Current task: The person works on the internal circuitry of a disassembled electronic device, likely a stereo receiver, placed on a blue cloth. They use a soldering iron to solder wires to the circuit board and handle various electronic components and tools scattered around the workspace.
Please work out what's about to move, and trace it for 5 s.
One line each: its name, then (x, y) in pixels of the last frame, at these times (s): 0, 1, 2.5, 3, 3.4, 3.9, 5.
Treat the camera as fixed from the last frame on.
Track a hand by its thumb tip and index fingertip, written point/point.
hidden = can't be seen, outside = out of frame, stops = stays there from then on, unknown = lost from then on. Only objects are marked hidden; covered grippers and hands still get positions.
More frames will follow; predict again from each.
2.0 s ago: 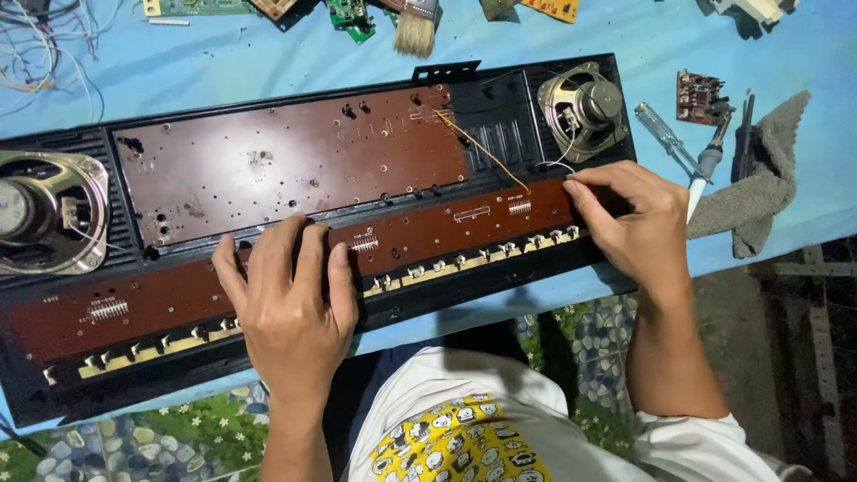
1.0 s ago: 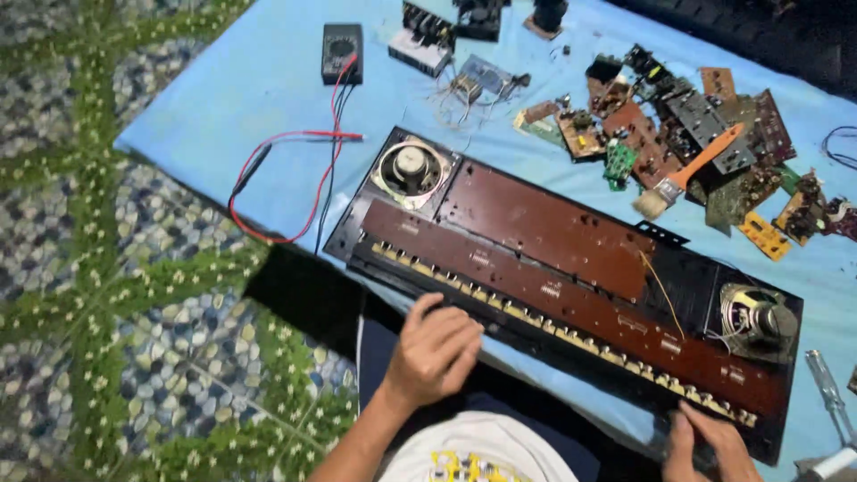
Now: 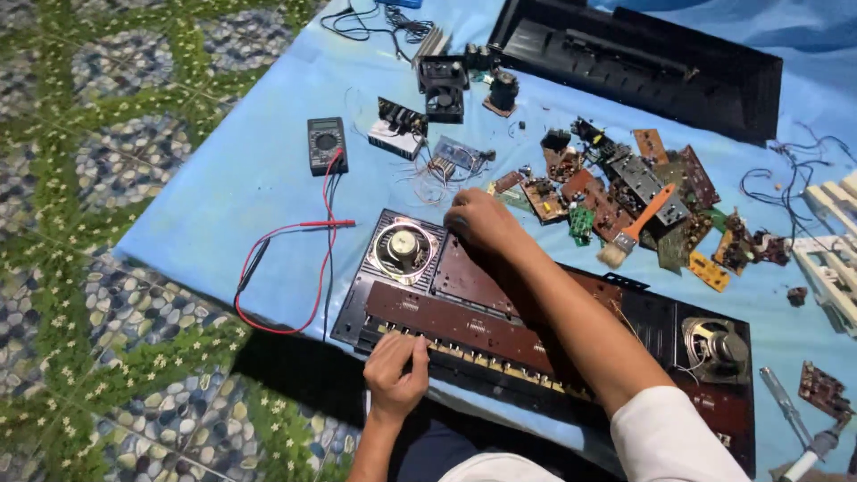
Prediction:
short white wire: hidden (494, 299) (475, 324) (466, 323) (482, 246) hidden (610, 447)
left hand: (420, 341)/(426, 349) (481, 312)/(470, 260) (367, 311)/(378, 332) (371, 310)/(375, 314) (366, 309)/(371, 314) (363, 311)/(367, 318) (569, 446)/(554, 452)
right hand: (450, 226)/(450, 222) (512, 273)/(510, 270) (500, 338)/(497, 324) (485, 329)/(486, 324) (495, 259)/(497, 256) (502, 193)/(498, 188) (666, 438)/(655, 429)

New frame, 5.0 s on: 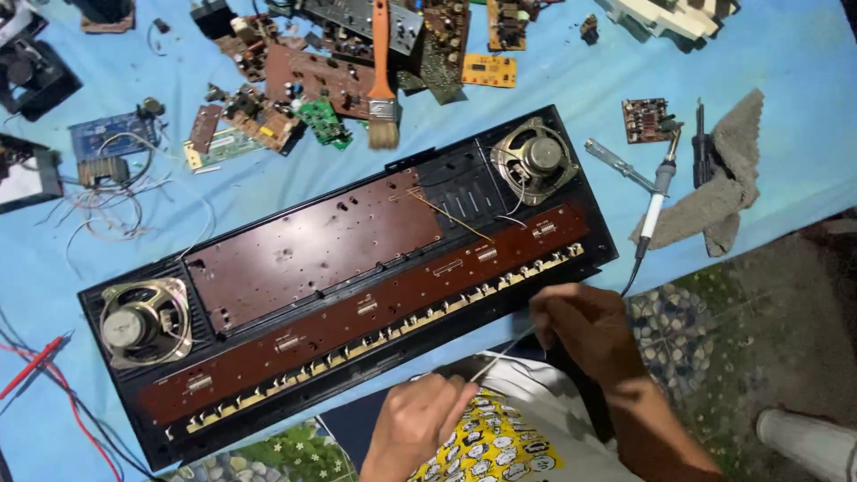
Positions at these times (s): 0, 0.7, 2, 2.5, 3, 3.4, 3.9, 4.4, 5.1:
short white wire: (501, 355) (449, 339) (468, 372) (463, 381) (486, 326) (469, 357) (461, 360) (459, 349) (538, 288)
left hand: (466, 382)/(457, 395) (452, 386)/(442, 398) (450, 423)/(427, 454) (417, 383)/(404, 398) (397, 379)/(393, 387) (442, 369)/(418, 321) (426, 372)/(430, 356) (414, 366)/(421, 352) (485, 313)/(494, 288)
right hand: (546, 305)/(534, 303) (588, 317)/(581, 302) (478, 374)/(471, 370) (488, 387)/(480, 377) (521, 342)/(514, 333) (514, 359)/(504, 354) (492, 357)/(485, 345) (498, 341)/(495, 337) (564, 273)/(566, 261)

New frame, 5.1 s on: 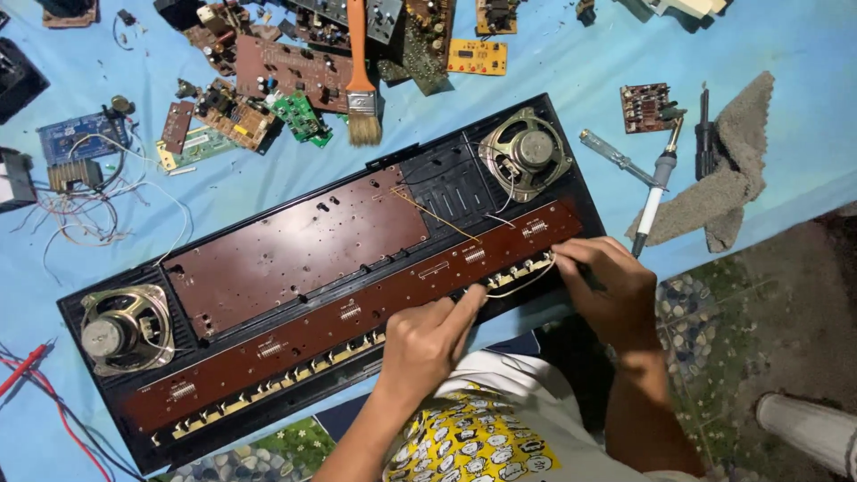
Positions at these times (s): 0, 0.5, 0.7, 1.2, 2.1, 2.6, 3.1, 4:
short white wire: (526, 281) (515, 268) (514, 269) (509, 266) (472, 266) (450, 264) (436, 258) (417, 226)
left hand: (470, 307)/(479, 282) (453, 297)/(464, 285) (456, 296)/(469, 281) (452, 294)/(464, 275) (444, 283)/(453, 258) (435, 281)/(443, 256) (415, 276)/(418, 258) (361, 249)/(370, 214)
right hand: (556, 263)/(557, 251) (539, 240)/(536, 236) (541, 239)/(536, 235) (538, 239)/(529, 232) (487, 284)/(479, 279) (455, 269)/(456, 268) (454, 253)/(454, 256) (433, 227)/(431, 229)

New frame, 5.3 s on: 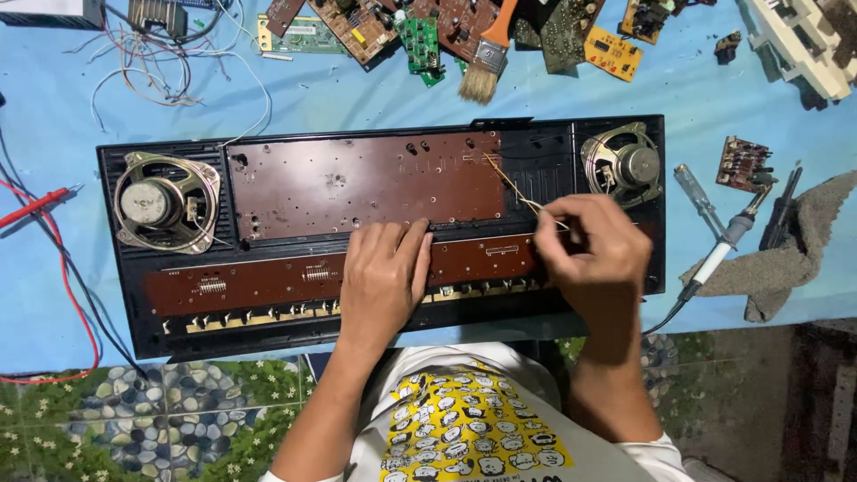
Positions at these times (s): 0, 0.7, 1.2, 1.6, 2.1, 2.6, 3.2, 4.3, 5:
short white wire: (533, 205) (611, 280) (559, 331) (538, 320) (532, 298) (532, 303) (534, 310) (522, 305) (543, 303)
left hand: (430, 236)/(426, 223) (445, 269)/(448, 240) (493, 334)/(483, 340) (490, 341)/(498, 333) (478, 328)/(486, 318) (477, 339)/(489, 326) (475, 342)/(483, 333) (478, 330)/(491, 338) (511, 344)/(528, 348)
right hand: (548, 214)/(547, 217) (647, 269)/(668, 257) (600, 300)/(613, 288) (571, 293)/(582, 274) (590, 270)/(589, 260) (591, 268)/(593, 255) (600, 269)/(593, 263) (532, 282)/(542, 276) (546, 264)/(553, 255)

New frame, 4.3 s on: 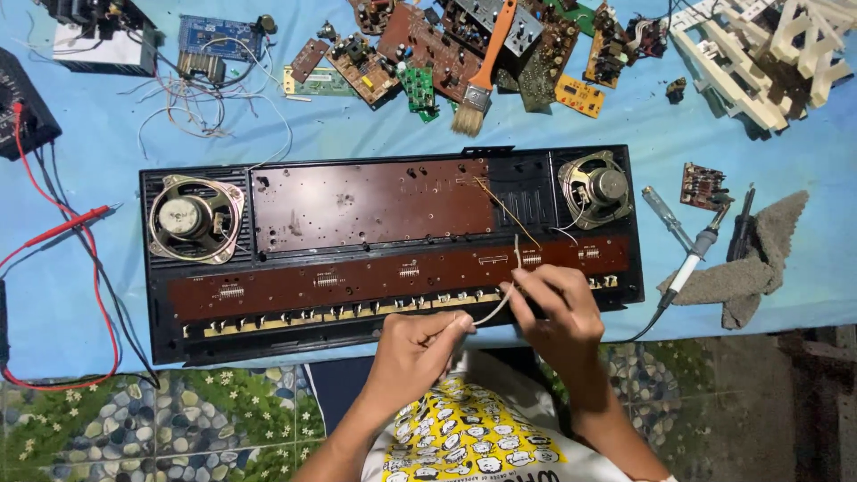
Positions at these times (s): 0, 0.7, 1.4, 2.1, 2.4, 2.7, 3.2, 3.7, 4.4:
short white wire: (502, 301) (520, 300) (527, 294) (528, 298) (547, 255) (530, 304) (497, 307) (572, 264) (561, 286)
left hand: (464, 324)/(476, 332) (494, 333)/(509, 339) (496, 339)/(508, 335) (481, 322)/(487, 298) (483, 323)/(488, 309) (483, 328)/(486, 309) (482, 323)/(489, 307) (487, 326)/(494, 320) (398, 277)/(401, 271)
right hand: (510, 284)/(517, 274) (522, 270)/(527, 260) (517, 270)/(519, 258) (505, 310)/(504, 302) (505, 312)/(506, 310) (506, 304)/(511, 317) (509, 302)/(503, 313) (520, 307)/(507, 308) (513, 250)/(515, 249)

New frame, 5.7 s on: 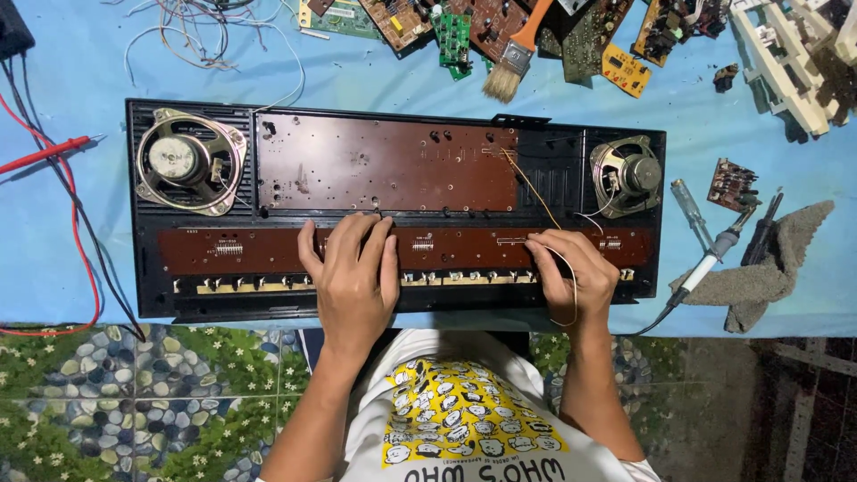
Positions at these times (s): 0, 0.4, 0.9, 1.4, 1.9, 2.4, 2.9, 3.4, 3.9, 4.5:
short white wire: (574, 281) (569, 280) (564, 276) (562, 275) (558, 272) (575, 234) (580, 243) (584, 239) (578, 255) (579, 260)
right hand: (534, 237)/(534, 236) (530, 238)/(531, 236) (527, 234)/(530, 233) (528, 233)/(531, 234) (531, 232)/(533, 235) (525, 232)/(531, 239) (519, 227)/(528, 237) (513, 235)/(521, 226) (528, 232)/(523, 226) (525, 232)/(525, 230)

